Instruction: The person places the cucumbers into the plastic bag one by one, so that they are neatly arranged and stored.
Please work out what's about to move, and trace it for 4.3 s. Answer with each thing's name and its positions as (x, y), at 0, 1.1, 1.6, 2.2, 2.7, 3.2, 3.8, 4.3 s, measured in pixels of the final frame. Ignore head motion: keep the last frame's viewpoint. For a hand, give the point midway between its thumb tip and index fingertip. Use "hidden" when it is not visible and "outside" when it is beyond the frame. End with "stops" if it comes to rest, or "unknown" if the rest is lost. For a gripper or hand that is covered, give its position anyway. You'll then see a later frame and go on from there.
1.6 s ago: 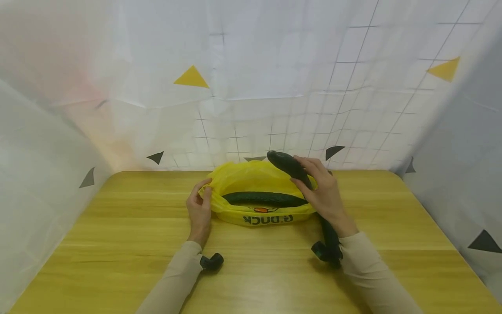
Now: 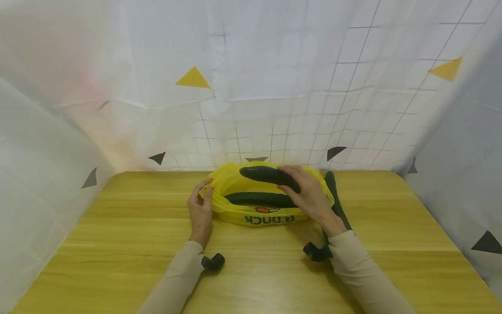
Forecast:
dark green cucumber: (278, 177) (266, 180) (264, 182) (262, 183) stops
right hand: (284, 179) (273, 181) (269, 183) stops

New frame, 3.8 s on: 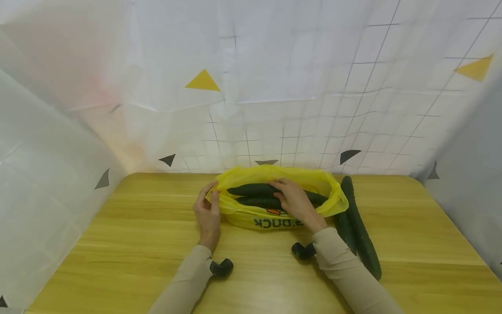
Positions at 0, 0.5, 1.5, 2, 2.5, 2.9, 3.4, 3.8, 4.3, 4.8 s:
right hand: (276, 188) (276, 188) (278, 190) (279, 191) (282, 188) (292, 181) (313, 183) (332, 189) (347, 193) (364, 199)

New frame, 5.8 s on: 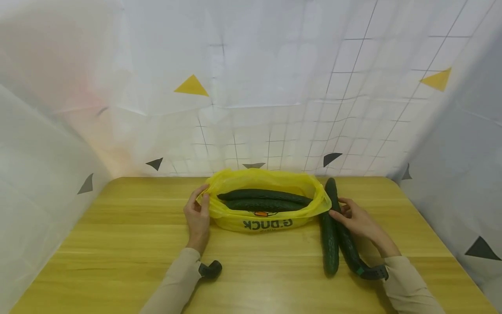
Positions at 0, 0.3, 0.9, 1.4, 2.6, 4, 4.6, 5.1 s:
dark green cucumber: (342, 227) (342, 227) (342, 227) (346, 227) (352, 213) (351, 196) (356, 187) (353, 182)
right hand: (339, 205) (340, 205) (340, 207) (344, 204) (354, 193) (352, 188) (358, 179) (358, 175)

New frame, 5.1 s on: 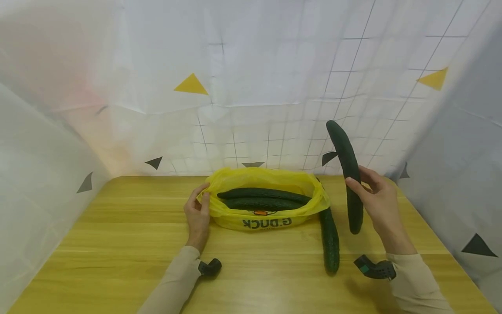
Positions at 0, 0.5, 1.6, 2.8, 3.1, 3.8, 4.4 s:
dark green cucumber: (351, 174) (348, 168) (341, 156) (315, 162) (309, 163) (302, 168) (297, 173)
right hand: (356, 174) (353, 169) (343, 164) (318, 168) (313, 170) (307, 175) (301, 178)

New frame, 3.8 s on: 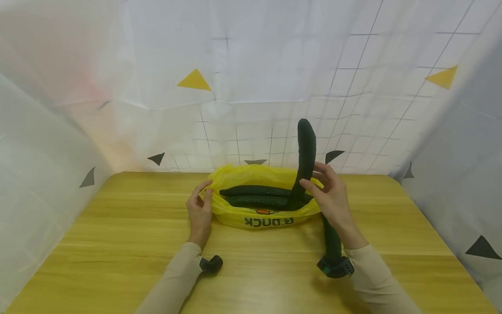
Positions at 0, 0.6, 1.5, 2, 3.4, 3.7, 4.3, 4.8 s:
dark green cucumber: (306, 167) (300, 171) (292, 175) (290, 168) (275, 177) (275, 178) stops
right hand: (310, 174) (305, 177) (298, 180) (293, 173) (283, 180) stops

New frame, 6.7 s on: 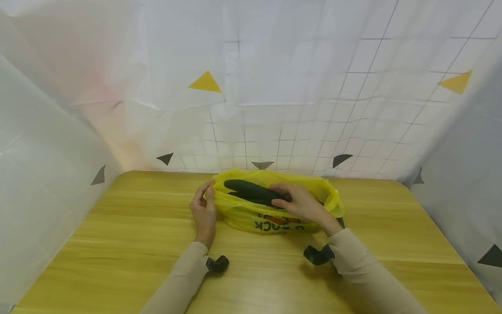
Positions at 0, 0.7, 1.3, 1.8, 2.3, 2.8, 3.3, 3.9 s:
dark green cucumber: (271, 196) (270, 203) (270, 208) (271, 209) stops
right hand: (275, 196) (271, 203) (270, 207) (270, 208) (270, 210) (270, 211) (270, 213) (270, 215)

